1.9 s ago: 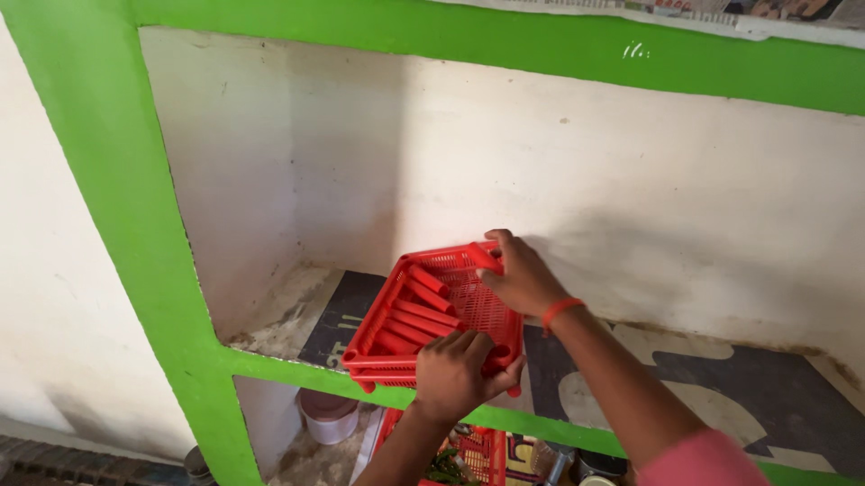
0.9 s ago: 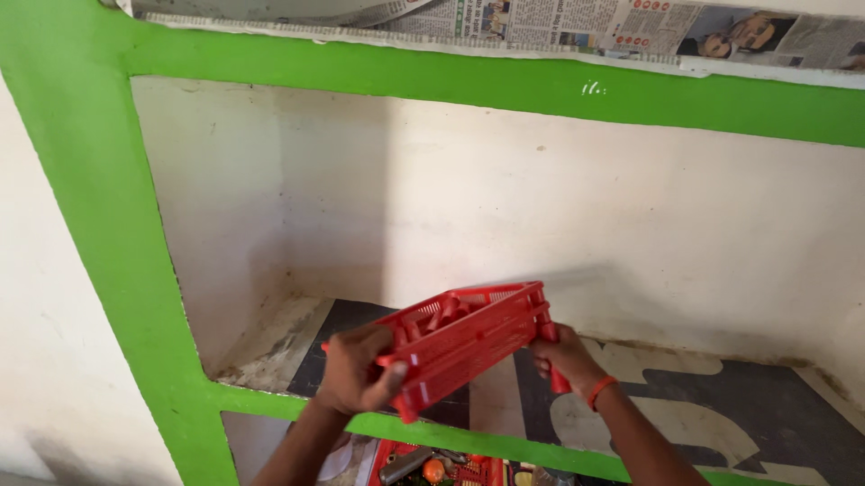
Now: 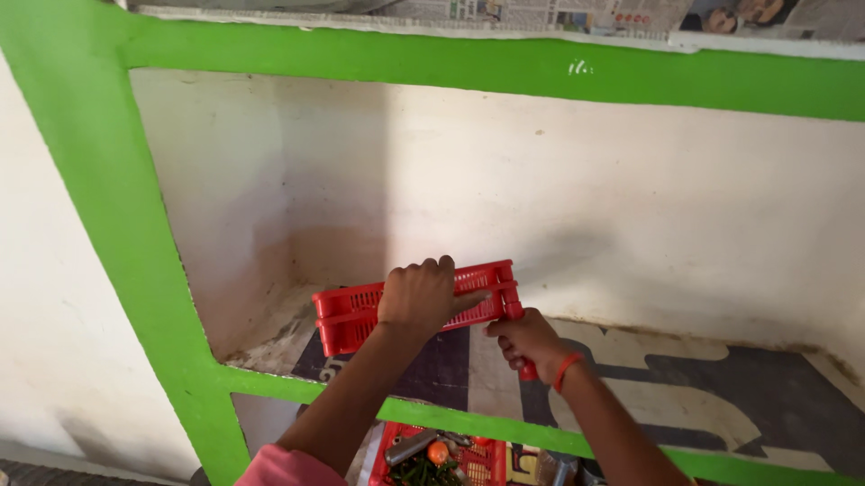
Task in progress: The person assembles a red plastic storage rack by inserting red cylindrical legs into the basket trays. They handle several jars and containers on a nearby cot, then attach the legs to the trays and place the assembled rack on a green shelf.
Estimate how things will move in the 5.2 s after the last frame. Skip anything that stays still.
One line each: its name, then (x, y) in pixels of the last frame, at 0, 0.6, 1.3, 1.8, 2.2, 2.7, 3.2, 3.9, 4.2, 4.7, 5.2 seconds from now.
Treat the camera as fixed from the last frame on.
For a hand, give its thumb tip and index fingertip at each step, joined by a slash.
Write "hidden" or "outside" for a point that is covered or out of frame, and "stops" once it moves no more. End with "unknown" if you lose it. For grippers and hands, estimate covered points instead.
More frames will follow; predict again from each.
stacked red plastic basket trays: (412, 305) (413, 306) (409, 309) (405, 306) (404, 332) (387, 336) (380, 339) (327, 379) (272, 437) outside outside
red cylindrical rack leg: (520, 346) (517, 323) (521, 355) (555, 369) (562, 305) (438, 323) (430, 331) (383, 364) (349, 440) hidden hidden
left hand: (487, 298)/(434, 285) (486, 300)/(433, 284) (482, 307)/(427, 290) (480, 302)/(426, 284) (472, 360)/(424, 332) (445, 391)/(410, 356) (423, 397)/(396, 362) (214, 419)/(216, 403) outside outside outside
right hand: (487, 332)/(499, 333) (500, 330)/(506, 338) (489, 347)/(519, 343) (536, 366)/(548, 371) (556, 292)/(557, 276) (450, 288)/(473, 271) (454, 333)/(454, 334) (413, 366)/(416, 356) (385, 419)/(380, 412) outside/(269, 483) outside

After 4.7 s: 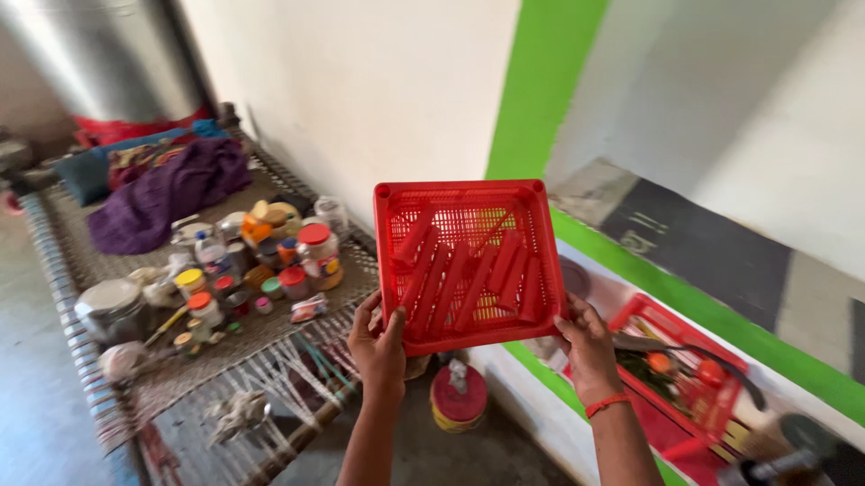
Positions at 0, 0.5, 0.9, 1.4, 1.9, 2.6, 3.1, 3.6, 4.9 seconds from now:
stacked red plastic basket trays: (468, 265) (365, 249) (330, 256) (283, 284) (212, 316) (182, 354) (190, 361) (199, 341) (199, 341)
left hand: (398, 308)/(384, 291) (303, 287)/(297, 277) (281, 300)/(279, 291) (247, 343)/(230, 329) (183, 387)/(170, 386) (156, 404)/(139, 411) (163, 415)/(143, 422) (185, 358)/(191, 358) (337, 251)/(346, 251)
right hand: (558, 316)/(561, 294) (453, 287)/(460, 269) (406, 283)/(412, 266) (358, 298)/(361, 283) (286, 311)/(286, 300) (282, 276)/(285, 273) (286, 265)/(288, 264) (297, 255)/(298, 254) (467, 300)/(470, 295)

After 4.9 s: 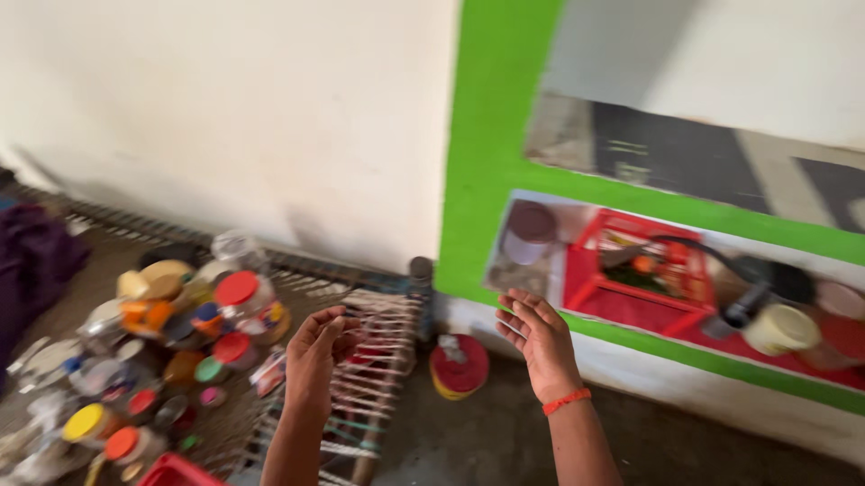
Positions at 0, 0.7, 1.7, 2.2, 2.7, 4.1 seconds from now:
white container with brown lid: (530, 231) (530, 231) (531, 236) (533, 245) (539, 274) (272, 374)
left hand: (335, 318)/(342, 310) (517, 301)/(519, 296) (533, 239)/(525, 236) (537, 248)/(524, 247) (534, 274)/(512, 274) (238, 389)/(254, 397)
right hand: (519, 306)/(513, 296) (668, 327)/(659, 317) (621, 267)/(613, 261) (630, 285)/(626, 281) (623, 298)/(616, 295) (366, 321)/(360, 324)

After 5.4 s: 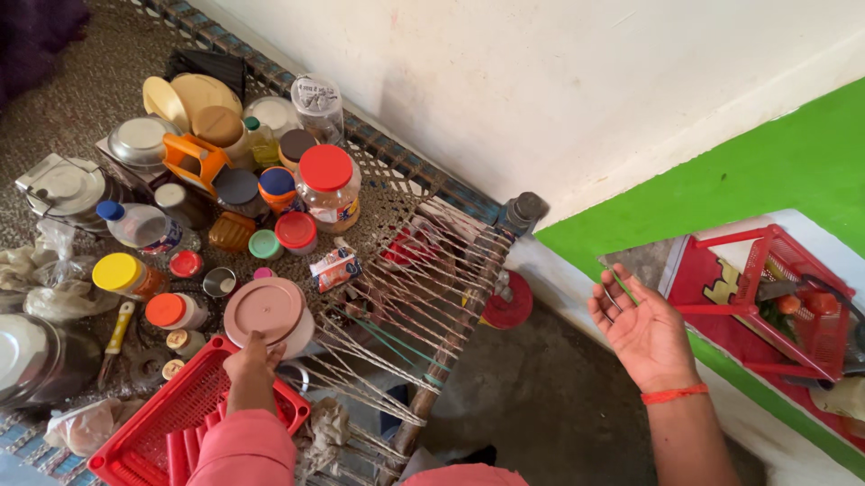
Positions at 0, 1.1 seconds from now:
white container with brown lid: (269, 319) (245, 321)
left hand: (258, 328)/(261, 339) (293, 270)/(299, 268)
right hand: (635, 281)/(617, 270) (693, 312)/(674, 296)

